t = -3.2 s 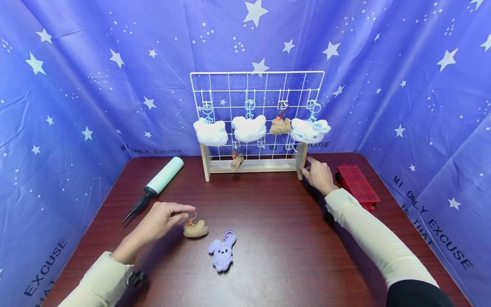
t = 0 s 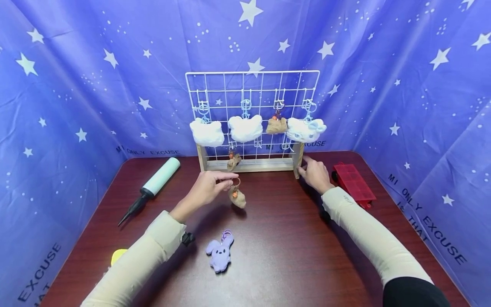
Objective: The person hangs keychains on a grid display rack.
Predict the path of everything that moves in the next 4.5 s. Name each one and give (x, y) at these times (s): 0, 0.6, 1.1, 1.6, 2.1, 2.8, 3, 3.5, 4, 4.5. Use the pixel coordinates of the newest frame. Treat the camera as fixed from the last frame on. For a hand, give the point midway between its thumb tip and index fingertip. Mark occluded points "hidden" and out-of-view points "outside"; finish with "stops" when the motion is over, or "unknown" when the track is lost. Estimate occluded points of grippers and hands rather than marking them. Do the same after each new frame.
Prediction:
brown capybara plush keychain: (238, 198) (242, 193) (244, 187) (249, 182) (255, 179) (257, 171) (261, 170) (261, 166) (260, 165) (260, 161)
left hand: (239, 179) (243, 175) (246, 169) (252, 164) (257, 161) (262, 153) (263, 151) stops

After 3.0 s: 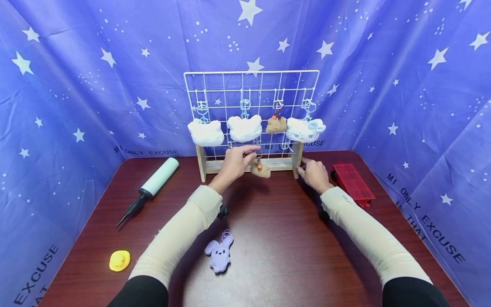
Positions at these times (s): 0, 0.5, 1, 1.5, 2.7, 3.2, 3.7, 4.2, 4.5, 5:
left hand: (262, 151) (263, 148) (262, 147) (262, 147) (247, 158) (236, 171) (231, 190) (231, 206) (230, 215) (231, 232)

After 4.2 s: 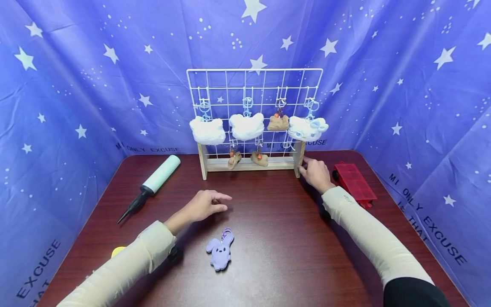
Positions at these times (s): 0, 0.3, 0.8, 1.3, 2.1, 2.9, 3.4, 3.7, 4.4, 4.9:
purple bunny plush keychain: (220, 252) (220, 252) (220, 252) (220, 252) (219, 252) (220, 244) (220, 244) (222, 242) (235, 228) (249, 216)
left hand: (232, 204) (231, 213) (232, 230) (232, 235) (229, 235) (229, 223) (232, 219) (234, 217) (245, 208) (257, 199)

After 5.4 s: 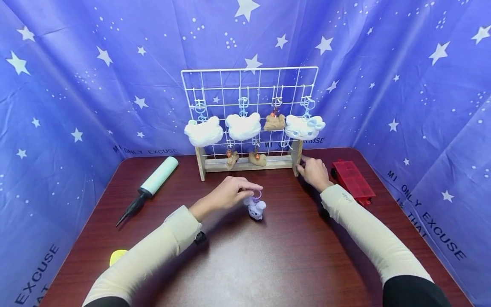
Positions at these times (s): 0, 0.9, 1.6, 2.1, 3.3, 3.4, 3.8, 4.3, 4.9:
purple bunny plush keychain: (256, 209) (264, 194) (269, 190) (275, 185) (283, 170) (284, 170) (287, 166) (287, 164) (286, 160)
left hand: (262, 192) (269, 177) (277, 170) (283, 166) (290, 153) (292, 152) (295, 150) stops

